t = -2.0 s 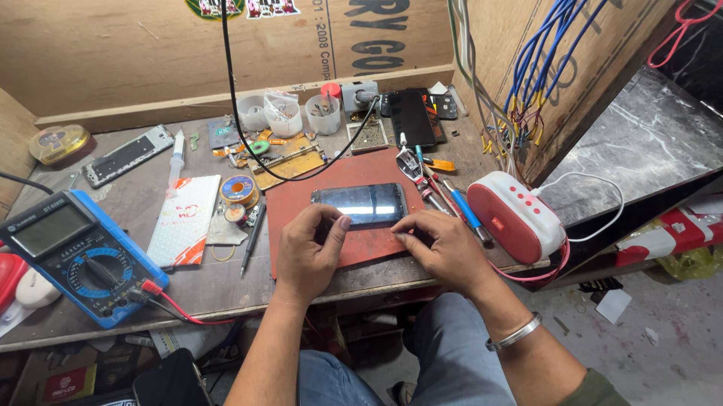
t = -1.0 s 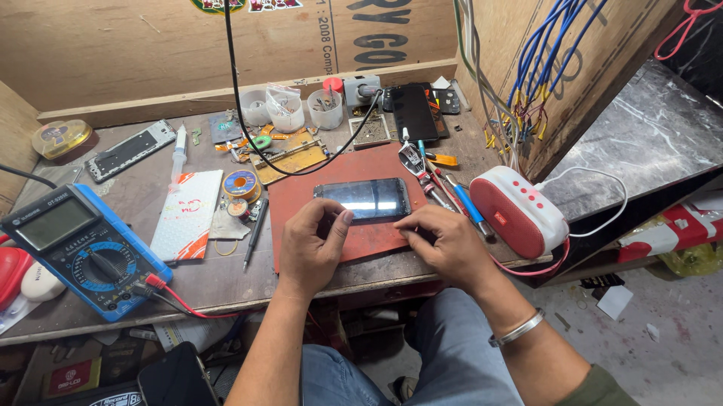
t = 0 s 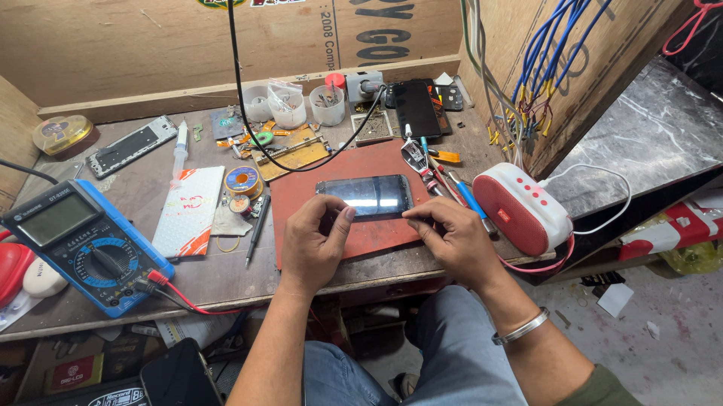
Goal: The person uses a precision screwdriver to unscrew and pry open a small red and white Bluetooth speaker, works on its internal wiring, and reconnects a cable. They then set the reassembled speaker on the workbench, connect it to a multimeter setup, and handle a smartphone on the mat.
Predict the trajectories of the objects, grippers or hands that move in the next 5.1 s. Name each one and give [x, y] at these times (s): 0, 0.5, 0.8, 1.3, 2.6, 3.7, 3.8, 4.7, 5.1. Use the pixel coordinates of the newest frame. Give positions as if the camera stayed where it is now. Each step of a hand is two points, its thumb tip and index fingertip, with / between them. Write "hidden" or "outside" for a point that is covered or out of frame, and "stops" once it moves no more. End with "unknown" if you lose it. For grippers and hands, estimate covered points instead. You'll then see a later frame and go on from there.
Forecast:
right hand: [412, 225]/[408, 215] [416, 225]/[410, 218] [417, 227]/[409, 219] [416, 233]/[411, 228] [415, 235]/[409, 227] [417, 235]/[410, 228] [417, 234]/[411, 226] [446, 204]/[437, 186] [432, 220]/[432, 208]

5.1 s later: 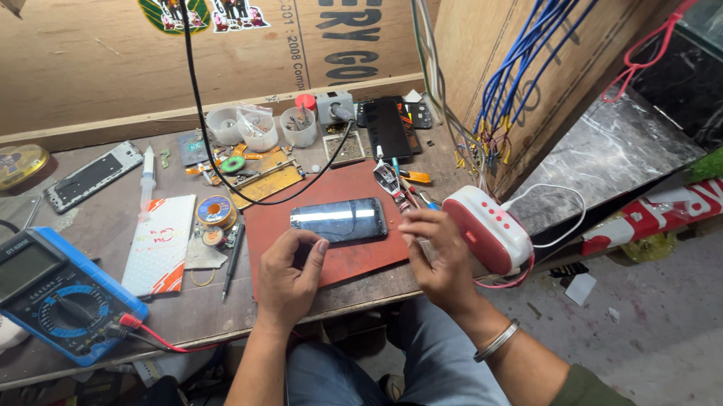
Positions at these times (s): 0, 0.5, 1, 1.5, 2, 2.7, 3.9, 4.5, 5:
red and white Bluetooth speaker: [488, 230] [488, 230] [476, 235] [456, 243] [451, 243] [453, 243] [473, 227] stops
left hand: [324, 243]/[319, 245] [324, 244]/[318, 246] [324, 246]/[318, 248] [322, 245]/[316, 247] [409, 262]/[411, 229] [424, 256]/[426, 225] [336, 241]/[339, 227] stops
right hand: [407, 237]/[406, 227] [501, 240]/[515, 227] [465, 268]/[503, 229] [438, 283]/[461, 248] [427, 283]/[448, 238] [431, 280]/[454, 235] [495, 243]/[493, 224] stops

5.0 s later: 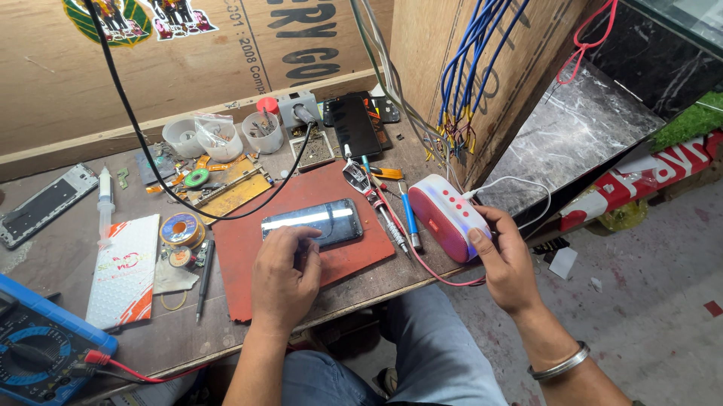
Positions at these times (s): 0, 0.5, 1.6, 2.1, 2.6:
red and white Bluetooth speaker: [448, 218] [449, 217] [541, 138] [530, 148] [530, 148]
left hand: [314, 247]/[315, 234] [313, 247]/[316, 237] [247, 273]/[237, 259] outside unknown
right hand: [473, 231]/[470, 212] [473, 229]/[471, 210] [526, 143]/[559, 117] [556, 155]/[557, 148] [548, 228]/[585, 213]

